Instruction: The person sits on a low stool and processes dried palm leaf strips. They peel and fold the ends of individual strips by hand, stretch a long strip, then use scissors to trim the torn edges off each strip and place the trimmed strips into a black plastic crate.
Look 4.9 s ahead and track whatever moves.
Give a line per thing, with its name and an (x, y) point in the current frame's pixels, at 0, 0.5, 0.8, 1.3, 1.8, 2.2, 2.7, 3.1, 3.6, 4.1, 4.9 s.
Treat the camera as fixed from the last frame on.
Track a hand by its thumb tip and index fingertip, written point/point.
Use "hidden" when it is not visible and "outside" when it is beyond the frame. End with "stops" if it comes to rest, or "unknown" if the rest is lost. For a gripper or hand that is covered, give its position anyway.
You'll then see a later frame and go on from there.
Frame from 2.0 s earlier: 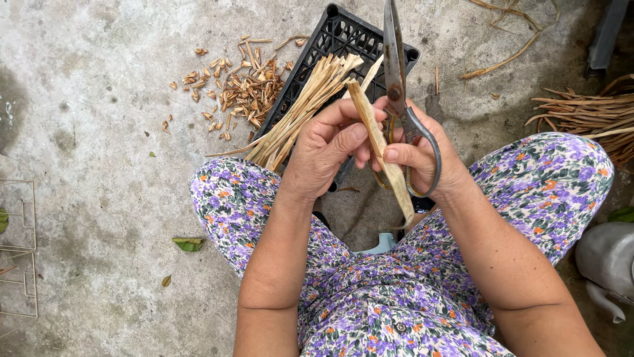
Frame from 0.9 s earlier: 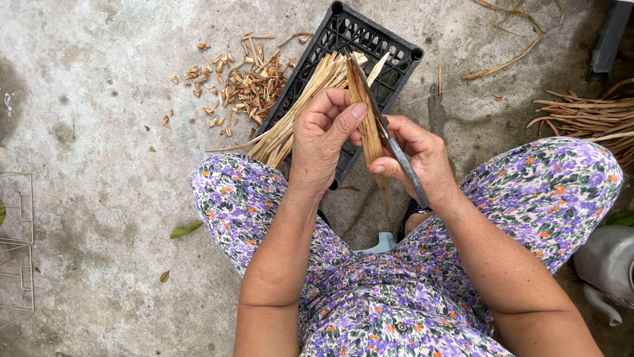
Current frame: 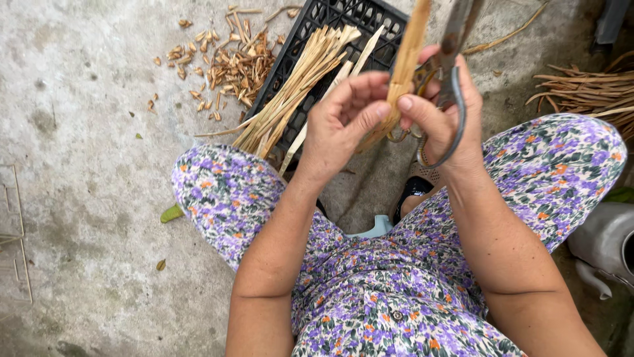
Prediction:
large metal scissors: (449, 55) (400, 77) (412, 82) (381, 111) (506, 53) (504, 60) (493, 56) (472, 50) (438, 67) (475, 54) (371, 115)
dried palm leaf strip: (401, 84) (364, 136) (342, 137) (337, 120) (369, 92) (334, 108) (355, 56) stops
dried palm leaf strip: (332, 87) (332, 87) (332, 87) (332, 87) (332, 87) (332, 87) (323, 104) hidden (387, 132) (380, 128) (323, 121)
left hand: (380, 106)/(383, 81) (353, 103)/(373, 89) (348, 97)/(349, 90) (346, 92)/(342, 87) (370, 114)/(378, 108) (336, 106)/(333, 108) (314, 120)/(305, 110) (332, 107)/(327, 103) (377, 136)/(372, 109) (371, 121)/(369, 116) (344, 97)/(340, 96)
right hand: (395, 102)/(415, 61) (387, 138)/(369, 96) (382, 122)/(385, 81) (359, 140)/(373, 93) (471, 57)/(501, 30) (477, 61)/(497, 37) (459, 60)/(476, 39) (427, 66)/(451, 39) (387, 97)/(416, 63) (417, 83)/(438, 50) (345, 155)/(364, 99)

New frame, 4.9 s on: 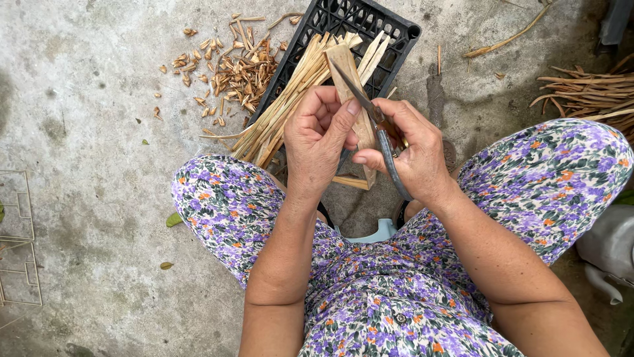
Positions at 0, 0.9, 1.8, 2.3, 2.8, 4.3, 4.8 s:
large metal scissors: (379, 121) (379, 121) (416, 94) (393, 110) (379, 117) (541, 66) (540, 62)
dried palm leaf strip: (362, 127) (362, 127) (384, 140) (363, 122) (364, 122) (439, 128) (302, 99)
left hand: (354, 103)/(350, 102) (359, 109)/(356, 107) (361, 132)/(386, 109) (350, 101)/(347, 91) (355, 102)/(354, 95) (416, 162)/(422, 134) (318, 101)/(318, 96)
right hand: (352, 160)/(373, 105) (355, 159)/(369, 114) (394, 149)/(378, 111) (371, 146)/(375, 104) (366, 152)/(365, 116) (479, 78)/(511, 45) (505, 64)/(515, 49)

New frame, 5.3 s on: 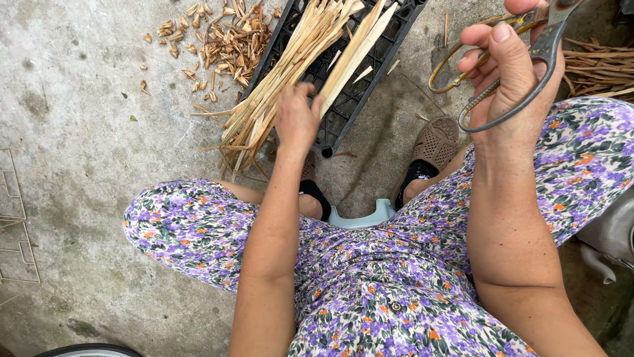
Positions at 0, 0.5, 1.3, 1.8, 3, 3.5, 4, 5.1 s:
large metal scissors: (547, 26) (517, 22) (452, 57) (448, 58) (382, 95) (407, 67) (381, 101) (385, 98)
dried palm leaf strip: hidden hidden (386, 113) (362, 111) (366, 109) (379, 127) (362, 110) (374, 117)
left hand: (322, 100)/(312, 97) (295, 77)/(289, 73) (381, 129)/(376, 107) (364, 92)/(361, 84) (364, 89)/(360, 88) (356, 98)/(377, 79) (347, 82)/(349, 72) (367, 90)/(360, 88)
right hand: (505, 30)/(512, 15) (472, 35)/(479, 19) (393, 83)/(423, 43) (407, 94)/(427, 44) (358, 126)/(371, 85) (379, 119)/(374, 81) (357, 134)/(364, 85) (361, 133)/(369, 106)

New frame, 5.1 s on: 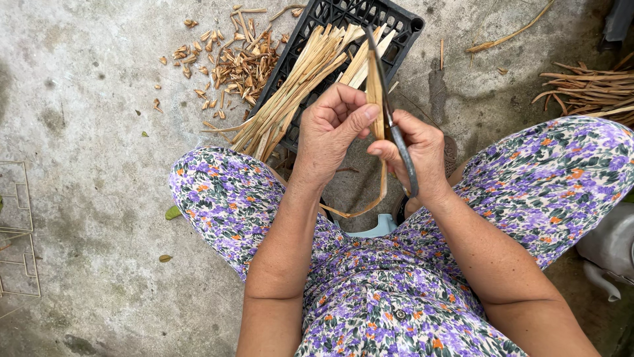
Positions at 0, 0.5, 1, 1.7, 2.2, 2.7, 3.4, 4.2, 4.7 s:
large metal scissors: (390, 117) (460, 84) (533, 66) (507, 68) (494, 61) (476, 69) (485, 62) (377, 110) (383, 110)
dried palm leaf strip: (379, 134) (408, 123) (326, 90) hidden hidden hidden hidden hidden hidden
dried palm leaf strip: hidden hidden hidden hidden (322, 72) (388, 122) (396, 133) (362, 105) (370, 109)
left hand: (373, 110)/(367, 108) (394, 131)/(394, 104) (328, 102)/(329, 96) (307, 98)/(301, 91) (322, 73)/(323, 70) (374, 135)/(373, 126) (389, 142)/(388, 130) (359, 102)/(359, 96) (366, 110)/(367, 106)
right hand: (367, 149)/(375, 124) (416, 101)/(433, 81) (495, 65)/(506, 53) (467, 74)/(478, 58) (442, 77)/(462, 52) (404, 100)/(437, 63) (431, 86)/(450, 59) (353, 150)/(374, 94) (360, 145)/(372, 105)

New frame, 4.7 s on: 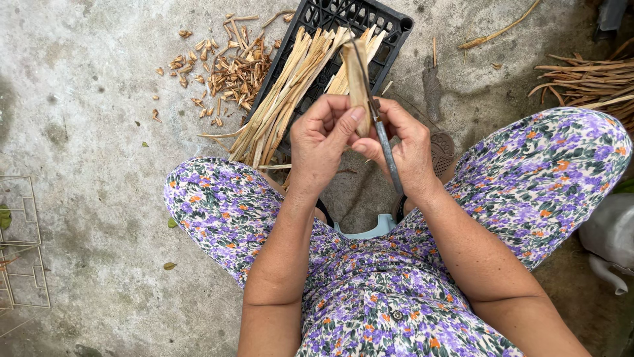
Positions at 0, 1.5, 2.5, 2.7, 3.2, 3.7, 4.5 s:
large metal scissors: (374, 111) (372, 117) (385, 115) (399, 109) (477, 75) (482, 73) (456, 77)
dried palm leaf strip: (362, 111) (356, 125) (371, 128) (372, 136) (395, 126) (331, 102) hidden
left hand: (358, 112)/(358, 108) (352, 106)/(348, 103) (368, 116)/(364, 115) (367, 116)/(365, 113) (383, 141)/(387, 119) (332, 103)/(329, 99) (301, 105)/(298, 104)
right hand: (353, 147)/(364, 107) (350, 146)/(356, 109) (366, 137)/(369, 120) (369, 131)/(376, 107) (431, 86)/(451, 67) (443, 82)/(455, 64) (418, 89)/(427, 72)

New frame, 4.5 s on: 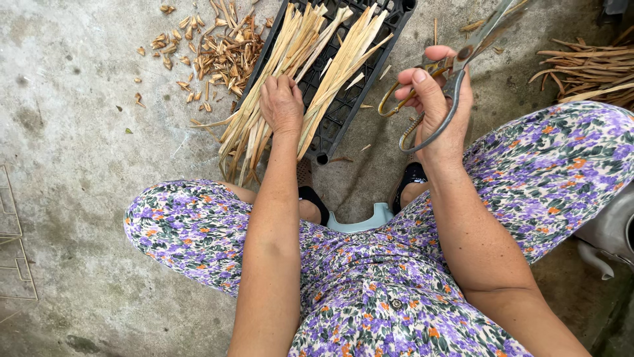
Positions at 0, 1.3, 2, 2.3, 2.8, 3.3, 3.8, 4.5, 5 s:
large metal scissors: (462, 60) (483, 47) (403, 86) (352, 108) (353, 111) (359, 110) (386, 101) (380, 101) (355, 112)
dried palm leaf strip: hidden (367, 143) (343, 132) (341, 129) (340, 128) (347, 130) (357, 137) (349, 128) (350, 129)
left hand: (294, 86)/(291, 86) (362, 151)/(360, 150) (339, 100)/(340, 99) (333, 95)/(331, 91) (334, 100)/(329, 97) (343, 102)/(339, 101) (355, 110)/(355, 106) (333, 97)/(334, 89) (336, 98)/(332, 93)
right hand: (421, 72)/(431, 54) (410, 86)/(443, 43) (371, 116)/(385, 69) (329, 152)/(347, 95) (328, 150)/(348, 97) (337, 143)/(348, 106) (355, 126)/(365, 103) (353, 130)/(358, 97) (340, 148)/(343, 114)

